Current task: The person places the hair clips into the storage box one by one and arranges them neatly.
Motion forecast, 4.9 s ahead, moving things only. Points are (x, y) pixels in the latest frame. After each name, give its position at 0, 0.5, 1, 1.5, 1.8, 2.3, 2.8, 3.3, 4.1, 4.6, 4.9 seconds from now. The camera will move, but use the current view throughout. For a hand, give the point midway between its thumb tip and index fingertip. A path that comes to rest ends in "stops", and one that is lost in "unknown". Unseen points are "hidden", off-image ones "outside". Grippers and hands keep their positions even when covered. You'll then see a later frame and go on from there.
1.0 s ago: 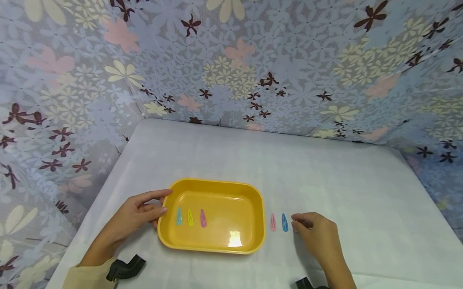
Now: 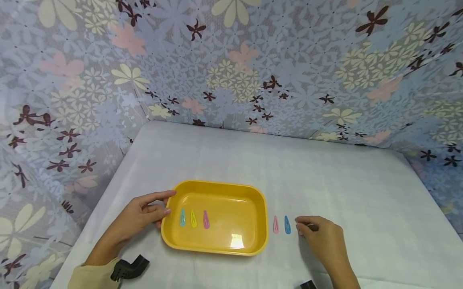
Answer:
light pink hair clip: (299, 227) (299, 227) (298, 227) (298, 227) (298, 228) (298, 223) (299, 216) (275, 209) (230, 211) (217, 215) (217, 221)
right hand: (302, 222) (302, 221) (302, 222) (302, 223) (302, 223) (301, 216) (301, 207) (280, 200) (235, 205) (224, 210) (223, 216)

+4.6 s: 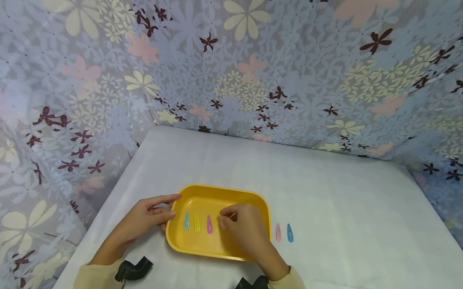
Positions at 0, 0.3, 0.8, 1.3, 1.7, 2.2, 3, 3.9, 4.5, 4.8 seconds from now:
right hand: (227, 216) (227, 221) (225, 222) (225, 219) (243, 204) (300, 218) (297, 228) stops

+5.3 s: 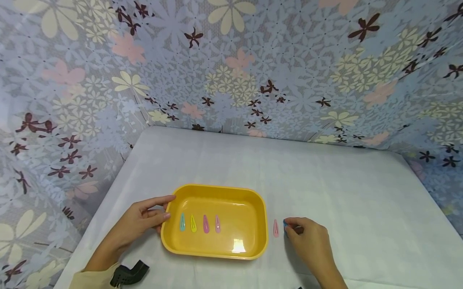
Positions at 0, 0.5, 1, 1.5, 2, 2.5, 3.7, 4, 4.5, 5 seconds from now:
blue hair clip: (286, 228) (287, 228) (287, 228) (287, 228) (286, 228) (286, 228) (283, 217) (275, 213) (252, 210) (233, 211)
right hand: (291, 224) (292, 225) (293, 225) (293, 224) (293, 223) (292, 222) (288, 210) (280, 206) (258, 204) (239, 206)

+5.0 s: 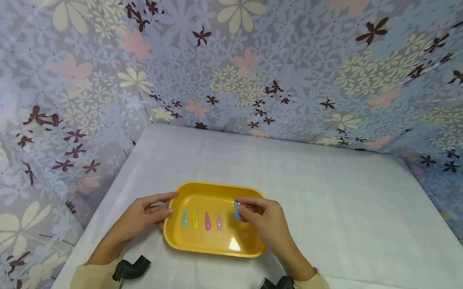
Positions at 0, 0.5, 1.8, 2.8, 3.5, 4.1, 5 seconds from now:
blue hair clip: (237, 210) (231, 212) (229, 222) stops
right hand: (242, 205) (236, 205) (233, 219) (234, 213) (290, 212) (282, 221) (280, 223)

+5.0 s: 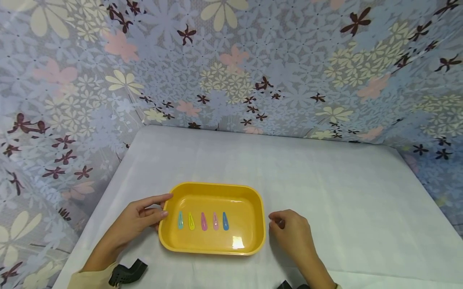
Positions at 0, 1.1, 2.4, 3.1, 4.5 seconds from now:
pink hair clip: (271, 225) (273, 225) (273, 224) (276, 213) (235, 214)
right hand: (275, 219) (277, 219) (279, 217) (281, 206) (239, 208)

